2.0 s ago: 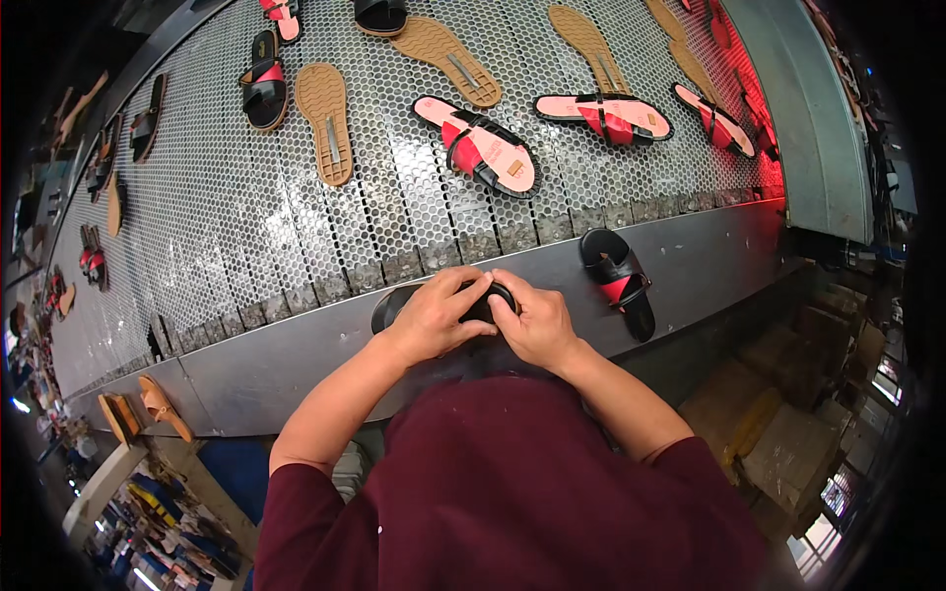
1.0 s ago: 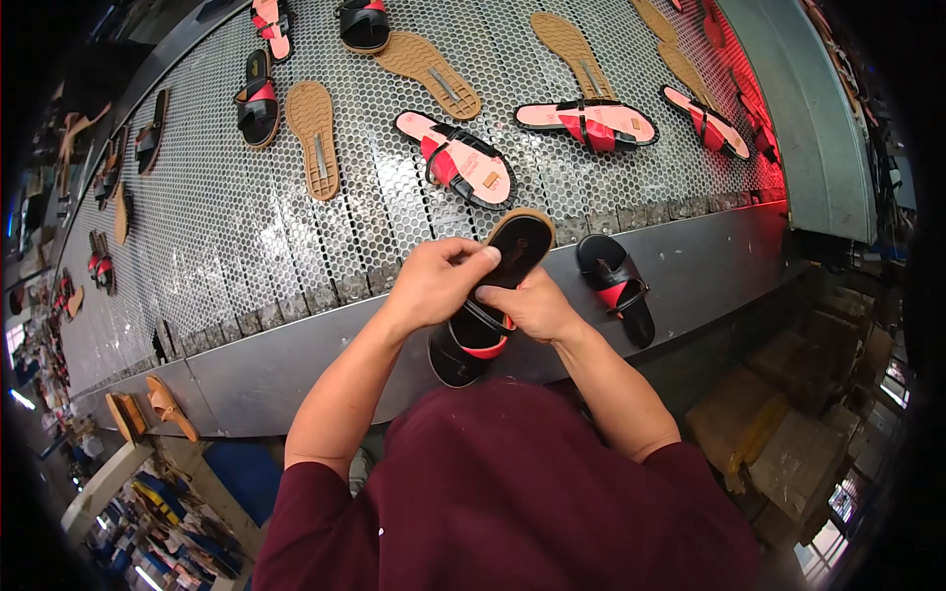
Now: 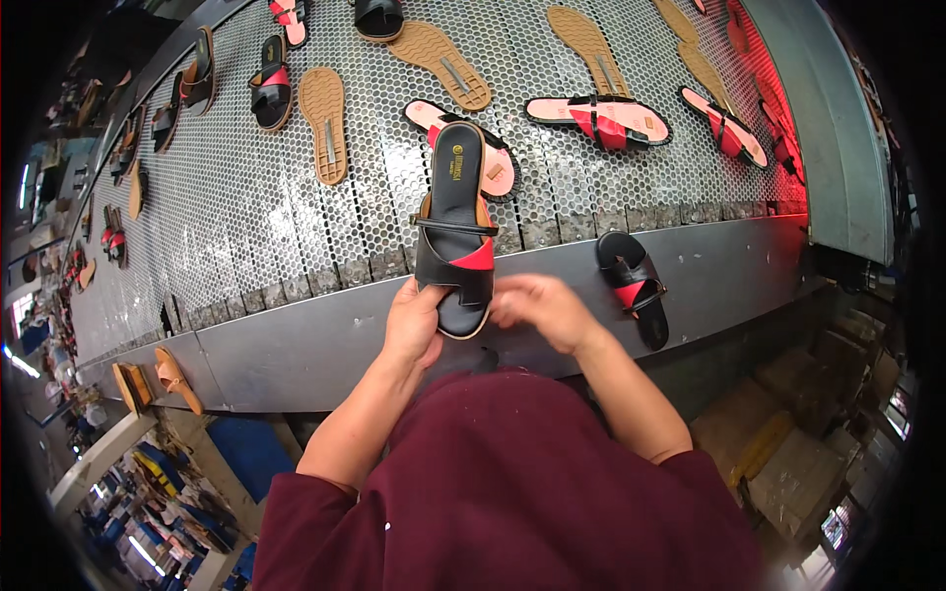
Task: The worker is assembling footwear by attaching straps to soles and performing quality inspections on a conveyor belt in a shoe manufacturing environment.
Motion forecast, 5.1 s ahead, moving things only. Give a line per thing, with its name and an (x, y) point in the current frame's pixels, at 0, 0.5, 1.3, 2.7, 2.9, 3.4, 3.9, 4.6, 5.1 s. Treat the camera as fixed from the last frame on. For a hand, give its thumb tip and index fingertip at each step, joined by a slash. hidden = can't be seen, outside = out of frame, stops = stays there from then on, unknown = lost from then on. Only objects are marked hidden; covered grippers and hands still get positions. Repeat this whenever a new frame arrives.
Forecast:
black and red sandal with tan sole: (457, 233) (490, 202) outside stops
black and red sandal upper: (633, 287) (633, 287) (649, 294) (535, 266) (537, 265) (542, 264) (542, 269) (547, 280) (550, 274)
tan sole with metal shank: (324, 124) (324, 124) (327, 129) (537, 196) (541, 195) (550, 197) (560, 207) (582, 248) (637, 262)
left hand: (450, 278)/(453, 264) (473, 267)/(477, 250) (340, 92)/(303, 81) (529, 227)/(516, 188) (532, 226)/(521, 190) (535, 219)/(527, 194) (537, 229)/(530, 200) (515, 249)/(506, 240) (603, 304)/(621, 264)
right hand: (500, 297)/(489, 292) (519, 264)/(505, 261) (650, 332)/(681, 304) (554, 288)/(550, 286) (557, 286)/(553, 285) (566, 279)/(562, 286) (569, 285)/(568, 291) (614, 281)/(615, 285) (620, 290)/(618, 273)

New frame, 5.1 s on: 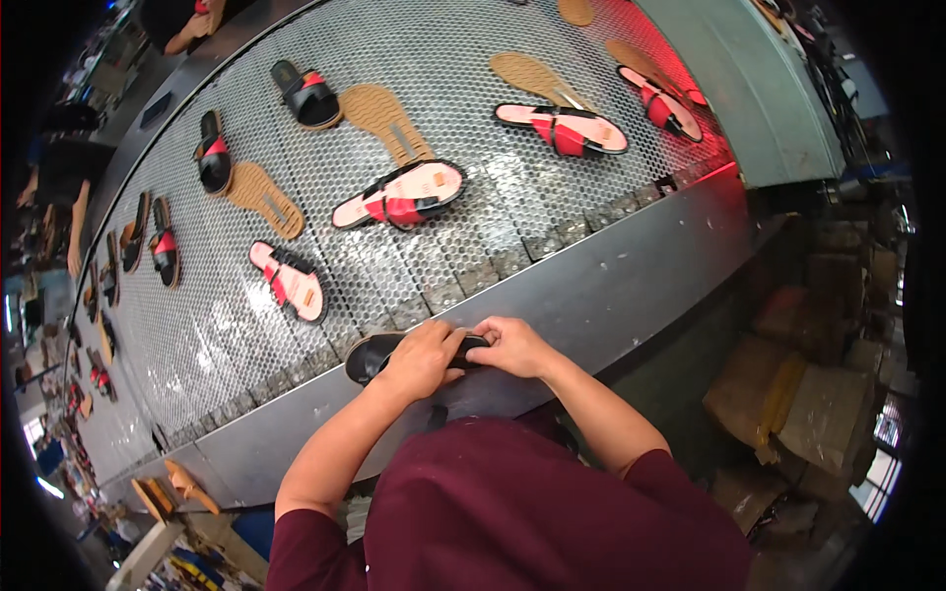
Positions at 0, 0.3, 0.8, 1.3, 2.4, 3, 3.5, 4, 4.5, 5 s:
black and red sandal upper: (414, 355) (423, 353) (440, 355) (439, 352) (482, 320) (480, 285) (436, 264) (465, 192) (424, 44) (424, 44)
black and red sandal upper: (287, 281) (287, 281) (287, 281) (287, 281) (287, 281) (287, 281) (287, 281) (287, 281) (296, 302) (501, 307)
tan sole with metal shank: (456, 338) (488, 337) (496, 346) hidden (500, 227) hidden hidden hidden hidden hidden
left hand: (458, 376)/(464, 333) (457, 374)/(462, 329) (458, 381)/(458, 328) (467, 380)/(468, 327) (471, 278)/(476, 286) (469, 343)/(471, 330) (455, 328)/(451, 308) (433, 326)/(385, 294) (266, 313)/(262, 296) (305, 213)/(268, 210)
right hand: (473, 356)/(476, 335) (495, 357)/(487, 314) (489, 378)/(477, 319) (476, 356)/(476, 321) (479, 312)/(468, 309) (475, 272)/(461, 271) (480, 330)/(469, 335) (515, 234)/(506, 235) (415, 249)/(394, 169) (535, 332)/(535, 336)

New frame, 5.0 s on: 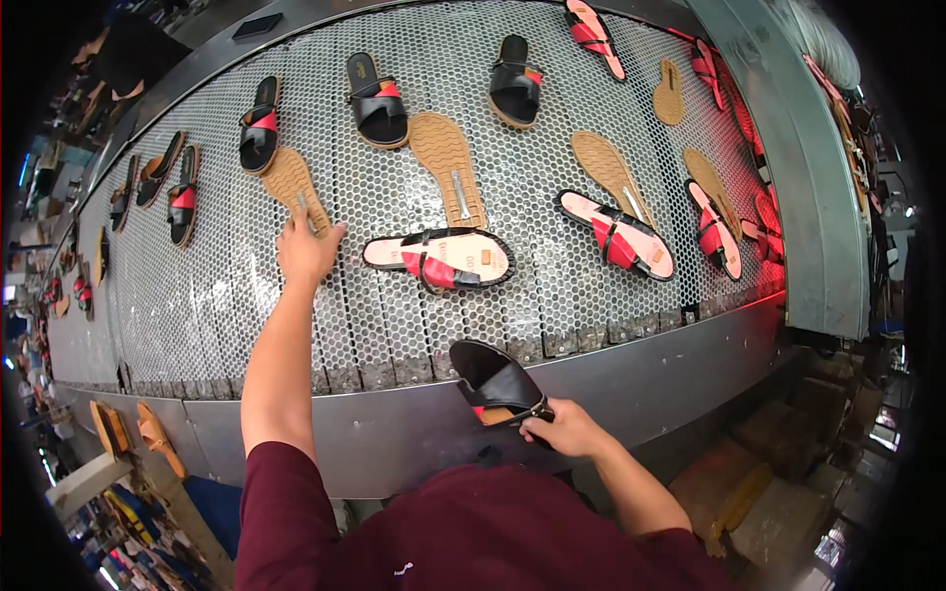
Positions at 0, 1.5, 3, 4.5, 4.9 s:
black and red sandal upper: (503, 390) (534, 394) (539, 412) (605, 401) (610, 404)
tan sole with metal shank: (297, 192) (509, 345) (552, 383) (645, 399) (649, 403)
left hand: (337, 227)/(300, 208) (505, 363)/(501, 328) (530, 373)/(514, 376) (596, 425)/(611, 379) (600, 427)/(617, 380)
right hand: (527, 423)/(526, 426) (545, 414)/(537, 417) (551, 421)/(546, 419) (622, 423)/(624, 373) (625, 425)/(632, 375)

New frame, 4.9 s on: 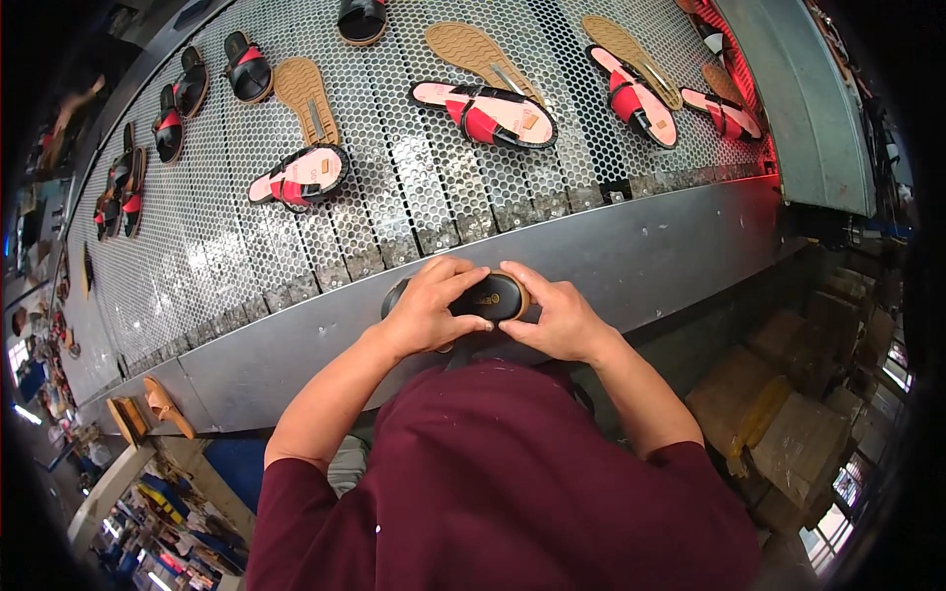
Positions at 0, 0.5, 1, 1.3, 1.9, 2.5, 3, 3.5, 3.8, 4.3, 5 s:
black and red sandal upper: (455, 298) (476, 293) (496, 281) (502, 263) (521, 233) (476, 198) (489, 170) (516, 7) stops
black and red sandal upper: (299, 177) (299, 177) (299, 177) (299, 177) (299, 177) (299, 177) (299, 177) (291, 166) (408, 178) (561, 266) (602, 240)
tan sole with metal shank: (523, 297) (538, 253) (551, 209) (547, 177) hidden hidden hidden hidden hidden hidden hidden
tan sole with metal shank: (306, 100) (306, 100) (306, 100) (306, 100) (306, 100) (306, 100) (306, 100) (306, 100) (306, 100) (312, 114) (515, 240)
left hand: (482, 329)/(487, 272) (501, 325)/(501, 259) (505, 262)/(498, 254) (509, 236)/(501, 238) (496, 295)/(499, 275) (475, 257)/(479, 244) (484, 256)/(456, 225) (325, 175)/(325, 149) (340, 145)/(348, 124) (351, 164)/(325, 158) (473, 203)/(440, 191)
right hand: (505, 325)/(505, 264) (520, 281)/(520, 259) (541, 259)/(534, 234) (505, 262)/(504, 272) (527, 221)/(516, 222) (512, 277)/(500, 276) (550, 217)/(536, 214) (555, 75)/(564, 68) (498, 222)/(476, 159) (581, 292)/(575, 285) (607, 259)/(602, 264)

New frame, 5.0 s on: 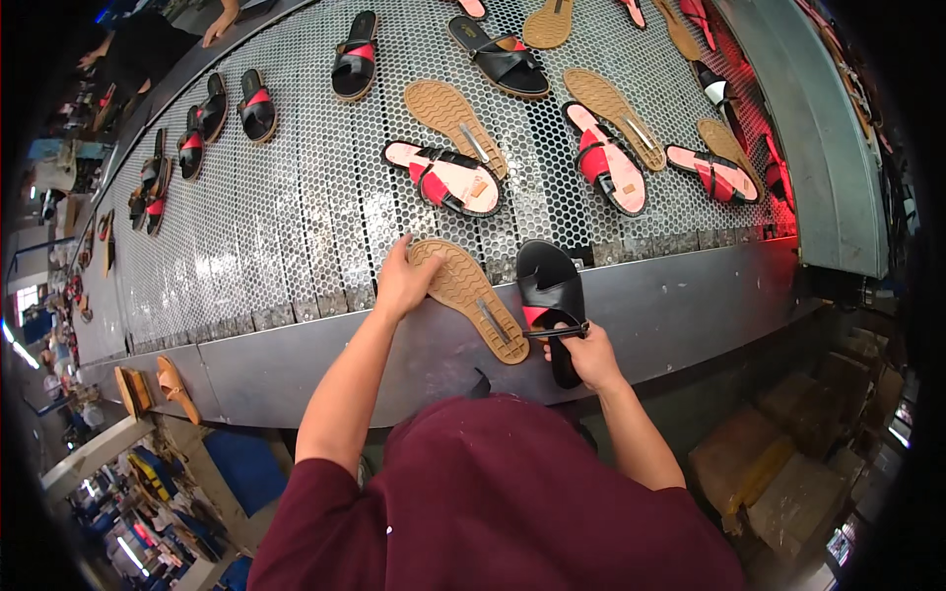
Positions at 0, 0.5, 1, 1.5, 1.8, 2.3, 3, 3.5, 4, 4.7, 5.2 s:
black and red sandal upper: (553, 307) (500, 306) (505, 302) (510, 305) (503, 310) (509, 319) (526, 314) (546, 312) (571, 309) (590, 310) (604, 309)
tan sole with metal shank: (470, 298) (459, 248) (486, 246) (494, 253) (491, 263) (502, 277) (539, 296) (607, 316) (621, 317) (638, 319) (642, 300)
left hand: (435, 260)/(410, 245) (458, 259)/(463, 233) (487, 267)/(486, 238) (490, 270)/(492, 247) (489, 278)/(489, 260) (491, 283)/(488, 279) (498, 302)/(488, 285) (565, 340)/(576, 297) (579, 343)/(591, 291) (593, 348)/(611, 295) (608, 340)/(624, 289)
right hand: (556, 327)/(552, 330) (514, 330)/(509, 331) (517, 330)/(511, 327) (518, 327)/(516, 331) (516, 329)/(514, 328) (525, 336)/(523, 327) (578, 320)/(582, 323) (586, 333)/(598, 299) (605, 349)/(604, 288) (610, 352)/(620, 286) (619, 315)/(631, 282)

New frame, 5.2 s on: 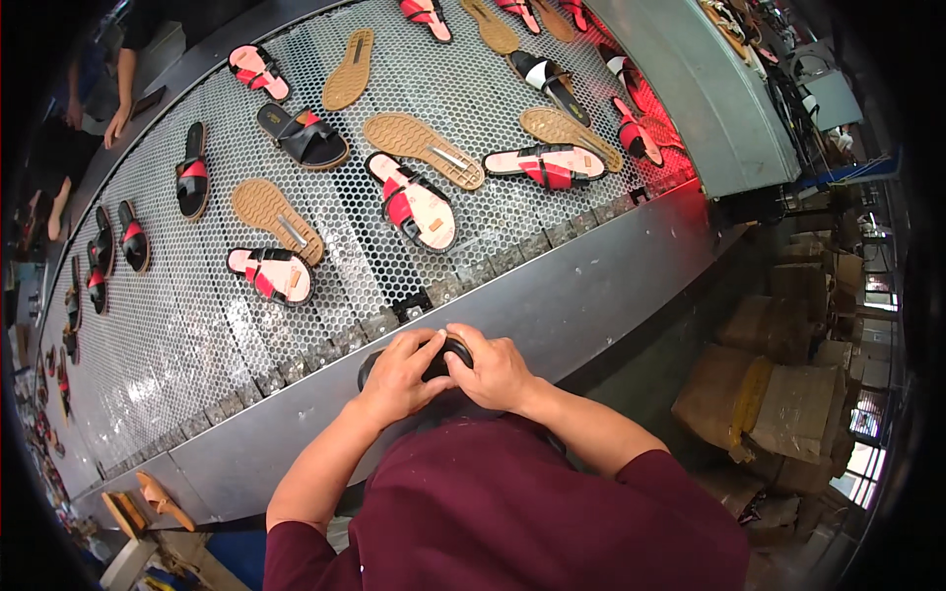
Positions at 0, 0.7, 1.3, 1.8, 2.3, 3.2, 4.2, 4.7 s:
black and red sandal upper: (421, 363) (456, 355) (467, 323) (479, 308) (462, 303) (446, 264) (447, 76) (447, 76)
black and red sandal upper: (270, 273) (270, 273) (270, 273) (270, 273) (270, 273) (270, 273) (387, 361) (535, 332)
tan sole with metal shank: (460, 343) (495, 301) (487, 244) hidden hidden hidden hidden hidden
tan sole with metal shank: (276, 217) (276, 217) (276, 217) (276, 217) (276, 217) (276, 217) (276, 217) (274, 237)
left hand: (450, 383)/(445, 334) (475, 338)/(464, 318) (445, 292)/(445, 281) (461, 355)/(451, 327) (443, 338)/(443, 324) (447, 308)/(444, 295) (349, 320)/(347, 302) (259, 195)/(222, 205)
right hand: (448, 359)/(453, 323) (486, 309)/(485, 302) (462, 325)/(453, 322) (478, 301)/(465, 301) (478, 286)/(463, 286) (482, 326)/(468, 324) (458, 365)/(436, 342) (554, 344)/(547, 346)

